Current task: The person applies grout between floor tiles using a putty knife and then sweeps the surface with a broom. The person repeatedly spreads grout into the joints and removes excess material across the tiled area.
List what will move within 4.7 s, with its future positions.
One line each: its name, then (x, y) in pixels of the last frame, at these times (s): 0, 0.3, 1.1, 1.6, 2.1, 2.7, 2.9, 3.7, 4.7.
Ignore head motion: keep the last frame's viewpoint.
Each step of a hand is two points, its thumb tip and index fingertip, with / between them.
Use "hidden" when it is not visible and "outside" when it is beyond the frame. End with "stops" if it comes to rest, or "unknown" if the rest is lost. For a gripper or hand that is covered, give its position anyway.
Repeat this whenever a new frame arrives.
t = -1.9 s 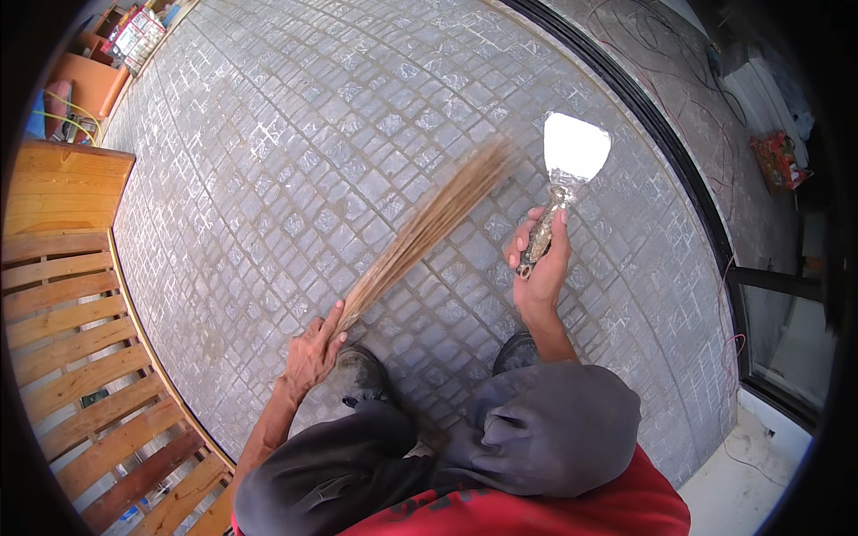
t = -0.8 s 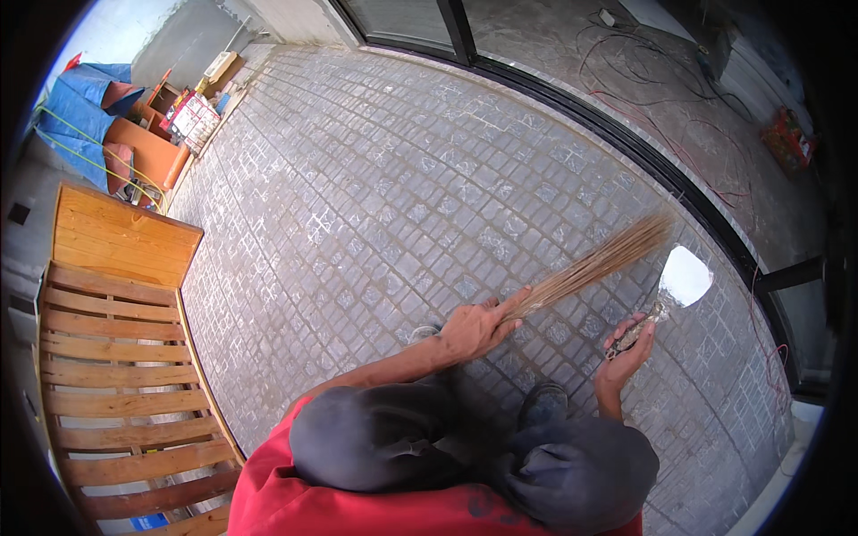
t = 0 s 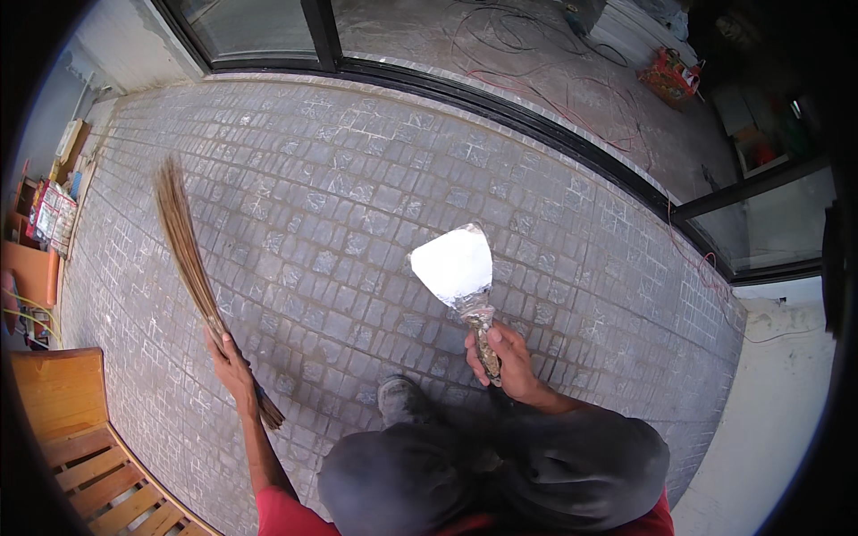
brown stick broom: (204, 297) (220, 416) (191, 373) stops
metal putty knife: (473, 306) (399, 326) (376, 280) (385, 136) (416, 130) (416, 151) (405, 168) (380, 228) (334, 374)
left hand: (227, 336)/(210, 327) (246, 433)/(224, 437) (377, 268)/(385, 280) (394, 128)/(385, 146) (421, 128)/(409, 136) (417, 151)/(404, 156) (409, 165)/(396, 174) (383, 227)/(373, 238) (336, 374)/(330, 384)
right hand: (493, 326)/(470, 343) (411, 353)/(413, 362) (391, 345)/(397, 291) (493, 226)/(494, 219) (490, 234)/(492, 228) (492, 229)/(492, 227) stops

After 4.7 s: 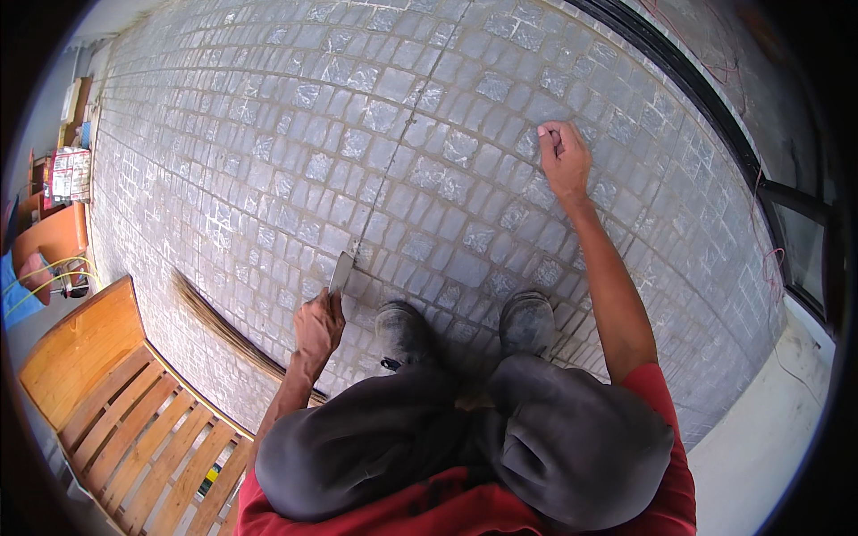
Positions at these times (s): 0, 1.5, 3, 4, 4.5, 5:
brown stick broom: (239, 344) (238, 347) (409, 249) (214, 257) (329, 153) (314, 154)
metal putty knife: (334, 293) (404, 271) (579, 166) (636, 177) (618, 187) (641, 211)
left hand: (336, 294)/(330, 304) (286, 373)/(277, 382) (331, 369)/(313, 349) (241, 296)/(247, 296) (298, 267)/(284, 241) (228, 256)/(221, 222)
right hand: (540, 129)/(544, 130) (425, 296)/(424, 286) (587, 186)/(569, 181) (640, 201)/(619, 182) (621, 207)/(605, 195) (635, 229)/(621, 226)

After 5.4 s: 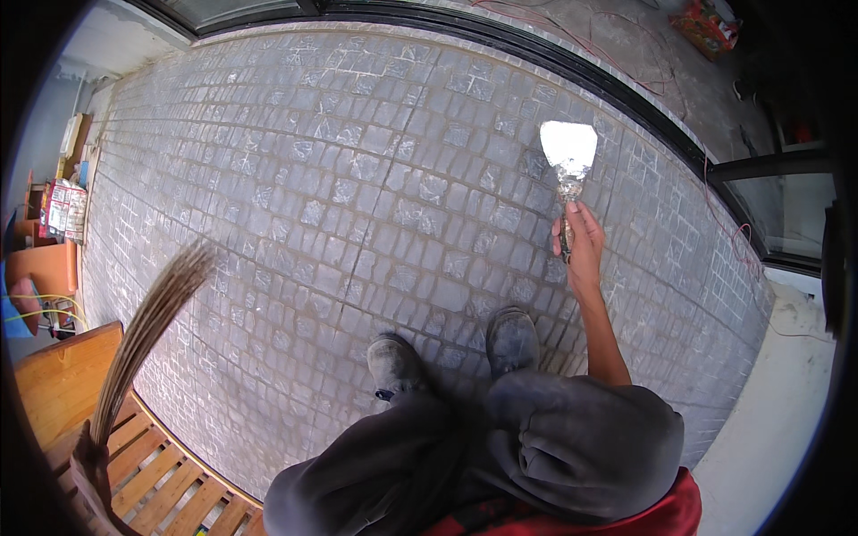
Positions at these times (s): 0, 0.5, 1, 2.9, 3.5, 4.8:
brown stick broom: (130, 355) (287, 286) (405, 214) (226, 318) stops
metal putty knife: (570, 188) (584, 201) (550, 200) (453, 265) (364, 145) (376, 177)
left hand: (102, 441)/(89, 417) (261, 386)/(246, 369) (358, 325)/(342, 297) (462, 269)/(470, 263) (368, 144)/(358, 156) (375, 179)/(368, 183)
right hand: (573, 205)/(560, 206) (586, 215)/(574, 214) (551, 218)/(540, 221) (457, 302)/(451, 281) (462, 321)/(465, 319) (459, 317)/(464, 316)

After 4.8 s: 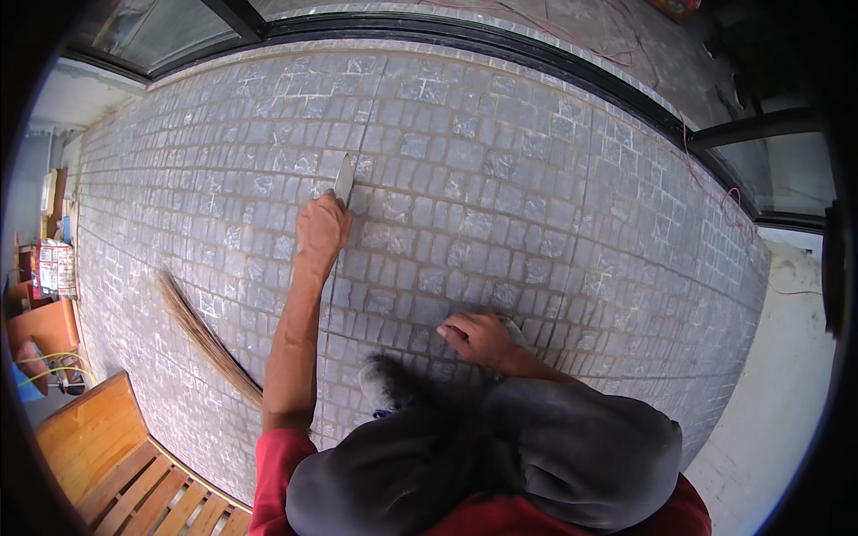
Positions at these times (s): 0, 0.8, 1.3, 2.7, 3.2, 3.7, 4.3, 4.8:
brown stick broom: (219, 356) (219, 356) (225, 378) (284, 318) (303, 373) (406, 259) (166, 292) (230, 387)
metal putty knife: (339, 201) (360, 296) (410, 301) (337, 239) (517, 159) (587, 162) (607, 174) (588, 159)
left hand: (338, 204)/(332, 208) (343, 282)/(366, 280) (260, 394)/(241, 409) (321, 433)/(303, 428) (300, 454)/(288, 450) (350, 320)/(333, 302) (194, 312)/(210, 322) (267, 447)/(267, 455)
right hand: (442, 332)/(448, 330) (427, 319)/(423, 313) (425, 320)/(421, 319) (379, 254)/(353, 220) (526, 182)/(512, 189) (591, 196)/(575, 176) (609, 204)/(594, 186) (592, 191)/(579, 171)

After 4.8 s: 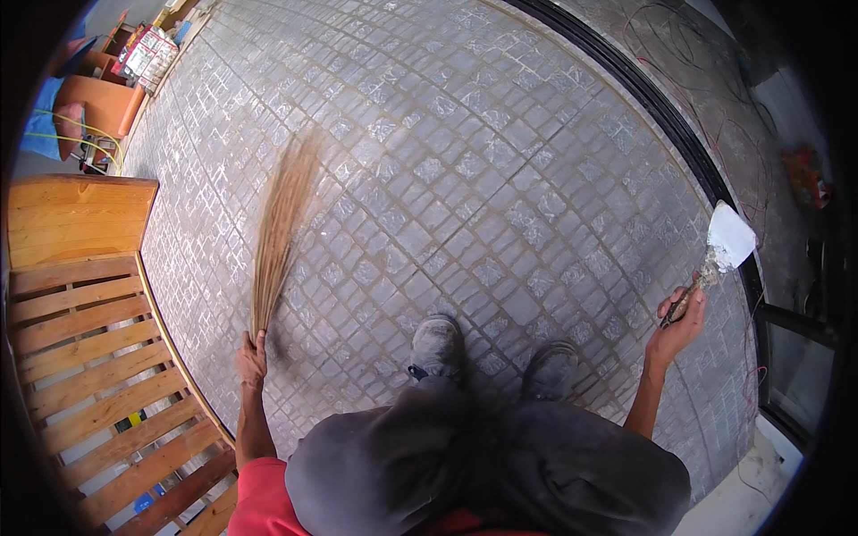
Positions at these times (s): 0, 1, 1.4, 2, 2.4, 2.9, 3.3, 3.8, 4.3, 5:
brown stick broom: (272, 255) (243, 261) (394, 283) (188, 287) (411, 334) (218, 325) (252, 326) stops
metal putty knife: (708, 271) (695, 268) (655, 225) (656, 227) (635, 196) (549, 250) (469, 273) (396, 283) (296, 169) (359, 68)
left hand: (265, 332)/(256, 338) (252, 312)/(255, 327) (309, 369)/(295, 360) (229, 347)/(242, 355) (328, 376)/(313, 365) (263, 367)/(279, 372) (340, 341)/(336, 333) (404, 285)/(409, 272) (305, 159)/(302, 175) (357, 53)/(360, 65)
right hand: (699, 295)/(695, 275) (684, 289)/(676, 270) (655, 247)/(641, 229) (651, 248)/(637, 233) (630, 225)/(618, 211) (550, 282)/(549, 268) (483, 319)/(489, 280) (458, 347)/(458, 304) (593, 216)/(597, 209) (562, 235)/(571, 232)

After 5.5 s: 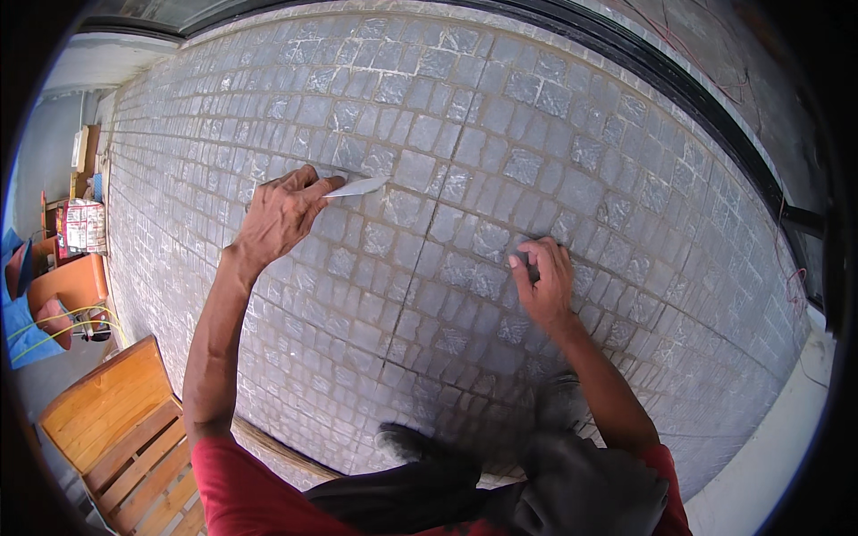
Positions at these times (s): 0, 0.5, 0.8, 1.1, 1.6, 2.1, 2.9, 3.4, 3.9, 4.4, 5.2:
brown stick broom: (275, 448) (275, 448) (275, 448) (275, 448) (275, 448) (275, 448) (275, 448) (275, 448) (275, 448) (297, 452) (399, 342)
metal putty knife: (322, 193) (376, 186) (329, 169) (221, 149) (231, 173) (220, 158) (271, 164) (176, 217) (407, 384) (417, 379) (528, 381)
left hand: (325, 192)/(330, 180) (388, 195)/(395, 180) (341, 174)/(341, 160) (221, 157)/(218, 153) (235, 177)/(243, 160) (222, 162)/(220, 155) (273, 171)/(279, 158) (179, 209)/(188, 216) (382, 374)/(420, 357) (350, 463)/(346, 476) (343, 438)/(321, 416)
right hand: (514, 258)/(522, 250) (518, 254)/(524, 249) (526, 256)/(531, 252) (527, 258)/(531, 255) (529, 259)/(533, 257) (528, 261)/(533, 258) (526, 258)/(532, 257) (514, 255)/(524, 254) (428, 410)/(427, 406) (444, 409)/(448, 395) (524, 404)/(535, 391)

